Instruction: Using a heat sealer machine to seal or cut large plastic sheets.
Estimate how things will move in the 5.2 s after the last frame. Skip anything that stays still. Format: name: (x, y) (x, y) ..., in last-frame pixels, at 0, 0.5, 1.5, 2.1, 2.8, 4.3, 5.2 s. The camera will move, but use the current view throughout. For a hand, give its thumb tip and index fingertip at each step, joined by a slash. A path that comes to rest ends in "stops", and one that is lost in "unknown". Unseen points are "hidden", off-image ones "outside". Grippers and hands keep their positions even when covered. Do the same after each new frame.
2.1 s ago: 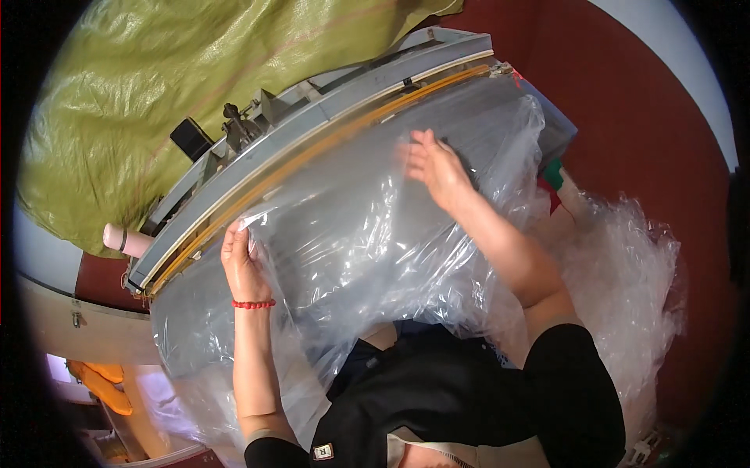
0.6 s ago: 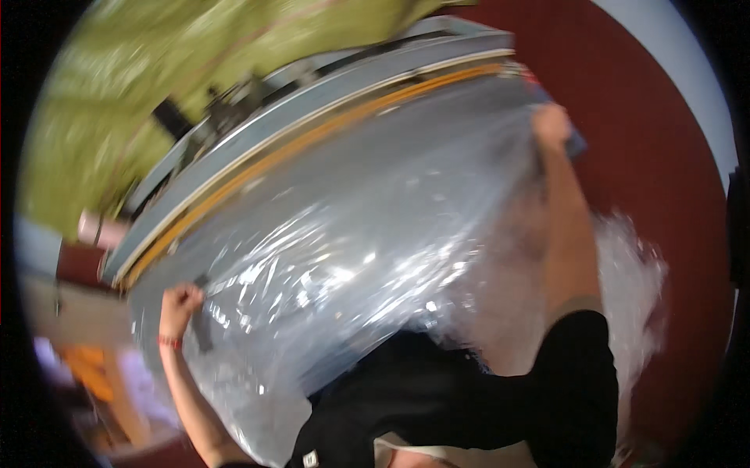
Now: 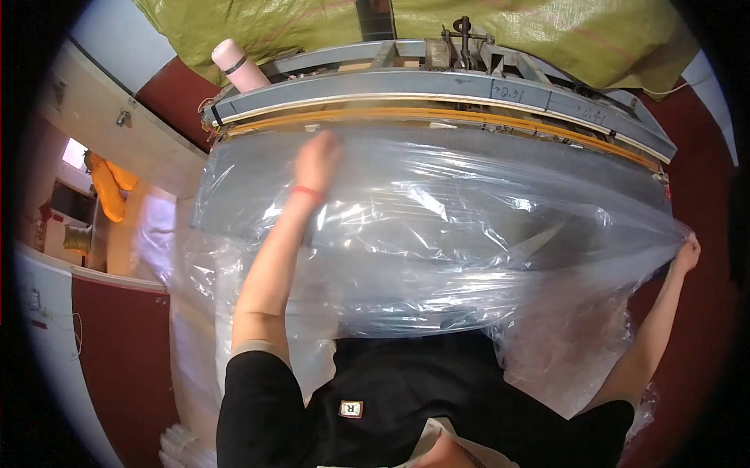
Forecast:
large clear plastic sheet: (434, 228) (470, 217) (457, 205) (384, 233) (425, 247) (433, 251) (426, 220)
left hand: (340, 148)/(334, 144) (284, 122)/(289, 123) (269, 125)/(272, 126) (267, 201)/(264, 198) (314, 212)/(309, 183) (327, 142)/(317, 132) (271, 134)/(270, 141)
right hand: (691, 234)/(691, 233) (678, 197)/(675, 200) (641, 159)/(640, 160) (531, 176)/(538, 179) (647, 227)/(650, 234) (659, 282)/(658, 287) (641, 172)/(641, 174)

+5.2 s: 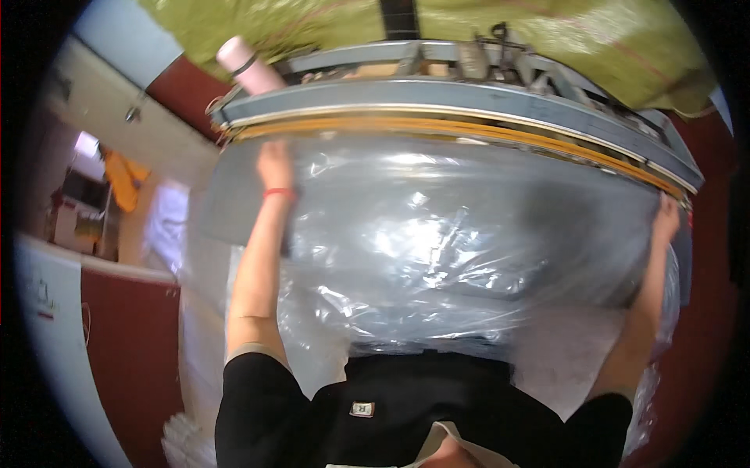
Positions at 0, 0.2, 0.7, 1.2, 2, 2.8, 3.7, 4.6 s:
large clear plastic sheet: (445, 240) (426, 262) (421, 263) (454, 242) (483, 230) (478, 266) (429, 319) (418, 304)
left hand: (282, 140)/(282, 147) (286, 158)/(284, 169) (290, 176)/(292, 168) (275, 138)/(278, 143) (261, 133)/(269, 129) (419, 354)/(430, 338) (463, 283)/(444, 178) (449, 176)/(436, 176)
right hand: (664, 195)/(664, 197) (670, 220)/(672, 224) (669, 222)/(670, 226) (672, 200)/(671, 201) (668, 188)/(672, 190) (674, 313)/(673, 305) (536, 129)/(523, 82) (469, 193)/(451, 145)

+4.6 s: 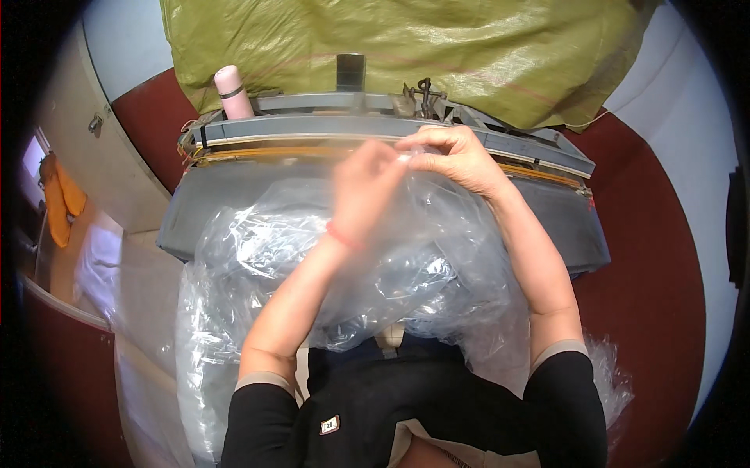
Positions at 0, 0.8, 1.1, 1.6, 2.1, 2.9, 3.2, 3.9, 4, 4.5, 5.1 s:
large clear plastic sheet: (387, 252) (380, 279) (349, 288) (365, 258) (462, 254) (471, 263) (510, 264) (407, 279) (395, 275) (383, 293) (394, 273)
left hand: (401, 161)/(393, 162) (255, 333)/(260, 334) (130, 251)/(132, 247) (204, 198)/(189, 189) (222, 171)/(223, 168) (532, 341)/(536, 335) (458, 291)/(474, 297) (235, 235)/(232, 231) (204, 226)/(201, 222) (325, 239)/(324, 210) (300, 188)/(294, 187)
right hand: (415, 166)/(403, 141) (625, 271)/(619, 274) (628, 283)/(624, 288) (596, 227)/(600, 237) (593, 217)/(588, 222) (590, 220)/(589, 228) (595, 222)/(593, 231) (603, 221)/(600, 227) (601, 221)/(599, 228) (598, 218)/(596, 227) (608, 224)/(602, 231)

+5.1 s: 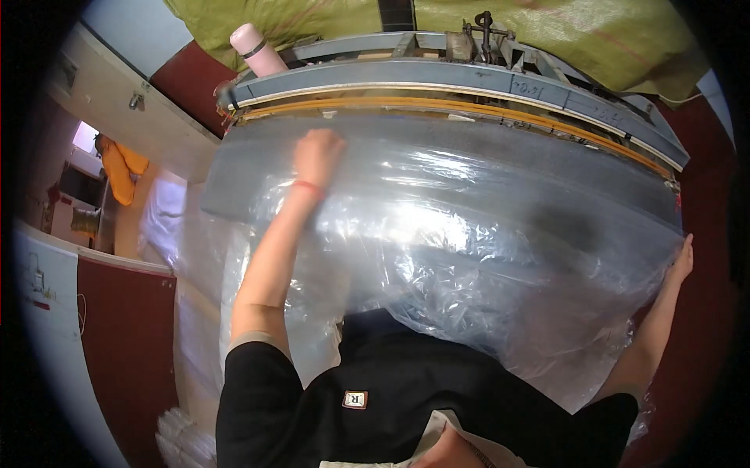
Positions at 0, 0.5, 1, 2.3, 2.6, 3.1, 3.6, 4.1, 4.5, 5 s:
large clear plastic sheet: (445, 246) (499, 233) (500, 211) (518, 214) (507, 222) (400, 248) (438, 257) (458, 251) (526, 257) (504, 267)
left hand: (342, 143)/(336, 142) (308, 121)/(311, 122) (283, 105)/(285, 110) (288, 107)/(285, 105) (300, 132)/(298, 125) (277, 176)/(269, 164) (323, 279)/(325, 276) (218, 129)/(218, 137) (251, 121)/(241, 118) (573, 365)/(590, 332)
right hand: (690, 235)/(682, 239) (696, 208)/(687, 221) (649, 160)/(650, 167) (654, 167)/(657, 169) (699, 215)/(702, 216) (379, 140)/(389, 112) (683, 250)/(682, 251) (687, 255)/(686, 256) (684, 255)/(684, 258) (680, 248)/(682, 253)

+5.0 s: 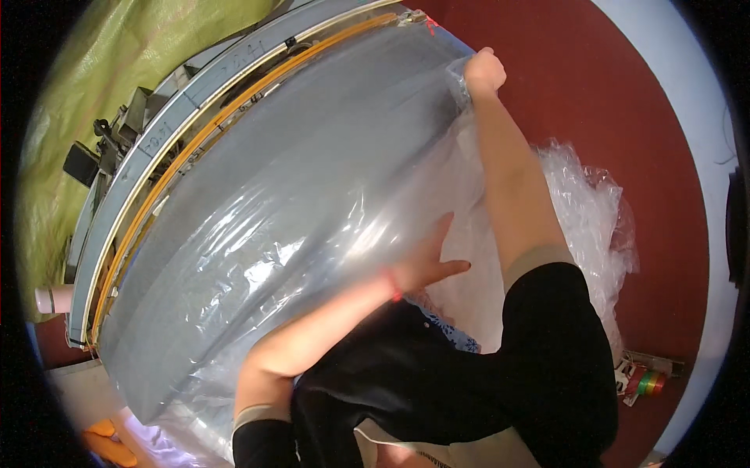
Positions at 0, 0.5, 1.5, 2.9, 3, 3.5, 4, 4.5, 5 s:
large clear plastic sheet: (334, 240) (335, 244) (204, 393) (293, 286) (294, 285) (311, 272) (240, 284) (239, 239) (234, 249)
left hand: (458, 268)/(447, 221) (256, 338)/(266, 319) unknown
right hand: (477, 57)/(485, 59) (488, 56)/(492, 58) (478, 52)/(485, 52) (493, 51)/(501, 54) (496, 50)/(502, 54) (557, 58)/(554, 58) (485, 16)/(486, 24) (402, 14)/(409, 19) (413, 12)/(412, 16)

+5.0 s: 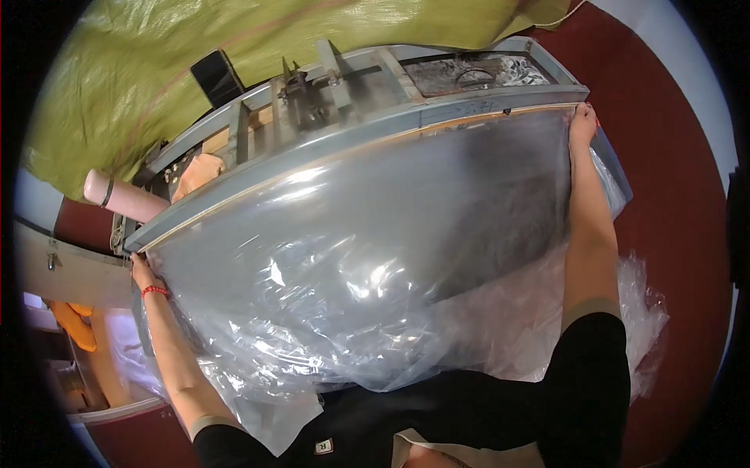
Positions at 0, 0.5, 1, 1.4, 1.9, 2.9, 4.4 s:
large clear plastic sheet: (369, 257) (333, 309) (301, 386) (355, 332) (380, 336) (434, 271) (350, 321)
left hand: (128, 257)/(142, 256) (146, 303)/(153, 308) (176, 399)/(173, 398) (274, 394)/(270, 391) (285, 392)/(286, 386) (136, 270)/(126, 271) (183, 331)/(176, 324)
right hand: (579, 102)/(575, 104) (634, 154)/(637, 152) (213, 307)/(196, 283) (541, 147)/(539, 145) (657, 178)/(652, 176) (604, 157)/(609, 160) (601, 149)/(606, 149)

